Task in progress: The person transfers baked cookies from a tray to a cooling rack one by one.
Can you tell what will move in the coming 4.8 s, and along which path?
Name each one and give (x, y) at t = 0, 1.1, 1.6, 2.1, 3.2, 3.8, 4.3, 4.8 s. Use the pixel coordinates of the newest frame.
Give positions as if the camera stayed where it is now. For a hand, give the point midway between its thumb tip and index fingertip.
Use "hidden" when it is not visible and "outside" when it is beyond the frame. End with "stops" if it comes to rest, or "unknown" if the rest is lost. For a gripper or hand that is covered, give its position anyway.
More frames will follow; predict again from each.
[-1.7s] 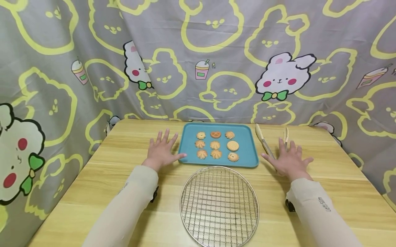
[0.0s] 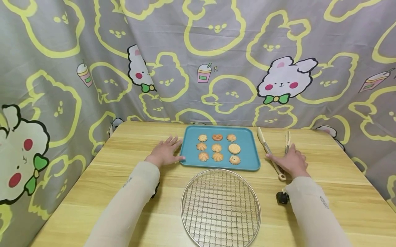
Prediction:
metal tongs with cream tips: (267, 149) (267, 148) (268, 145) (266, 145) (262, 151) (260, 156) (260, 162) (261, 164)
right hand: (282, 149) (282, 151) (281, 150) (281, 147) (275, 152) (272, 154) (270, 158) (270, 161)

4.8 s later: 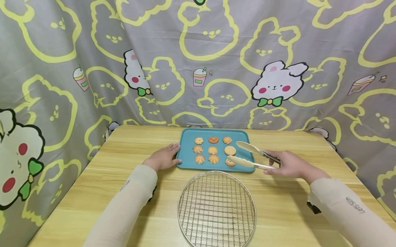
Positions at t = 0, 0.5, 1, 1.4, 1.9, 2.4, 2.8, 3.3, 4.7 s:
metal tongs with cream tips: (256, 165) (257, 167) (256, 168) (255, 167) (255, 167) (254, 164) (251, 163) (242, 168) (225, 199)
lion-face cookie: (230, 163) (230, 163) (230, 163) (230, 161) (230, 161) (229, 157) (223, 155) (213, 162) (193, 198)
right hand: (264, 162) (265, 164) (263, 165) (262, 165) (261, 165) (261, 162) (256, 161) (248, 166) (229, 195)

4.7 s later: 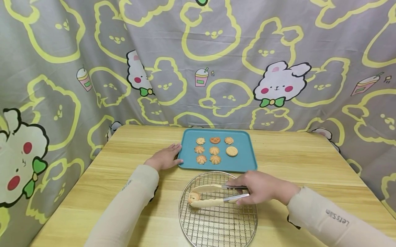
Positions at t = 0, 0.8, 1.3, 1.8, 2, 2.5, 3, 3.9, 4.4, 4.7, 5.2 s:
metal tongs with cream tips: (226, 200) (223, 211) (224, 213) (223, 210) (224, 207) (226, 199) (230, 190) (234, 175) (235, 170) stops
lion-face cookie: (194, 198) (191, 212) (191, 214) stops
right hand: (230, 195) (228, 206) (227, 207) (226, 202) (227, 198) (231, 189) (235, 180) (243, 168) stops

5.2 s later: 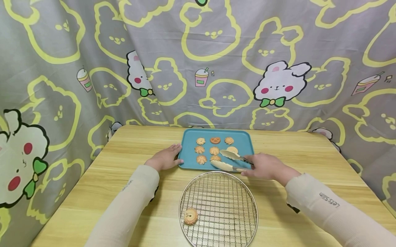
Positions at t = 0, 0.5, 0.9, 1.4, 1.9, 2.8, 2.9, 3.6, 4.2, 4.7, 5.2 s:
metal tongs with cream tips: (235, 169) (235, 170) (235, 169) (236, 170) (237, 169) (240, 175) (241, 177) (243, 192) (244, 205) (247, 214) (247, 222)
flower-shaped cookie: (215, 159) (215, 159) (215, 159) (216, 159) (216, 158) (213, 161) (212, 164) (211, 182) (210, 199) (210, 209) (210, 220)
right hand: (243, 166) (243, 167) (243, 168) (243, 168) (245, 168) (248, 173) (248, 176) (250, 189) (250, 202) (252, 210) (251, 216)

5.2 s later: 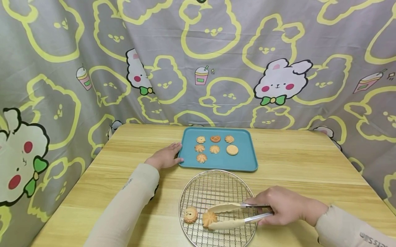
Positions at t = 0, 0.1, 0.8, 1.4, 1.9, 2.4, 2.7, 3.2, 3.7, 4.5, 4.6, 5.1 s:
metal tongs with cream tips: (247, 220) (247, 222) (248, 225) (248, 224) (247, 212) (243, 200) (240, 190) (234, 180) (228, 172) (221, 164) stops
flower-shaped cookie: (210, 219) (210, 221) (211, 227) stops
right hand: (251, 214) (250, 215) (251, 220) (251, 215) (251, 202) (246, 189) (244, 180) (241, 172) (234, 167) (227, 161) stops

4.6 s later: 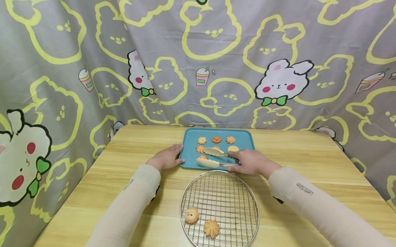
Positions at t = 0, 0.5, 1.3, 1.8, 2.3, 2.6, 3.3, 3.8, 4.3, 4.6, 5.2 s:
metal tongs with cream tips: (222, 165) (222, 165) (224, 165) (228, 164) (237, 170) (241, 174) (250, 192) (259, 205) (264, 215) (268, 220) (270, 226)
flower-shaped cookie: (203, 158) (203, 158) (204, 158) (205, 156) (210, 160) (213, 164) (218, 183) (224, 199) (227, 210) (230, 216) (233, 224)
right hand: (228, 162) (228, 162) (230, 163) (234, 162) (243, 168) (248, 172) (256, 188) (265, 201) (269, 210) (272, 214) (274, 218)

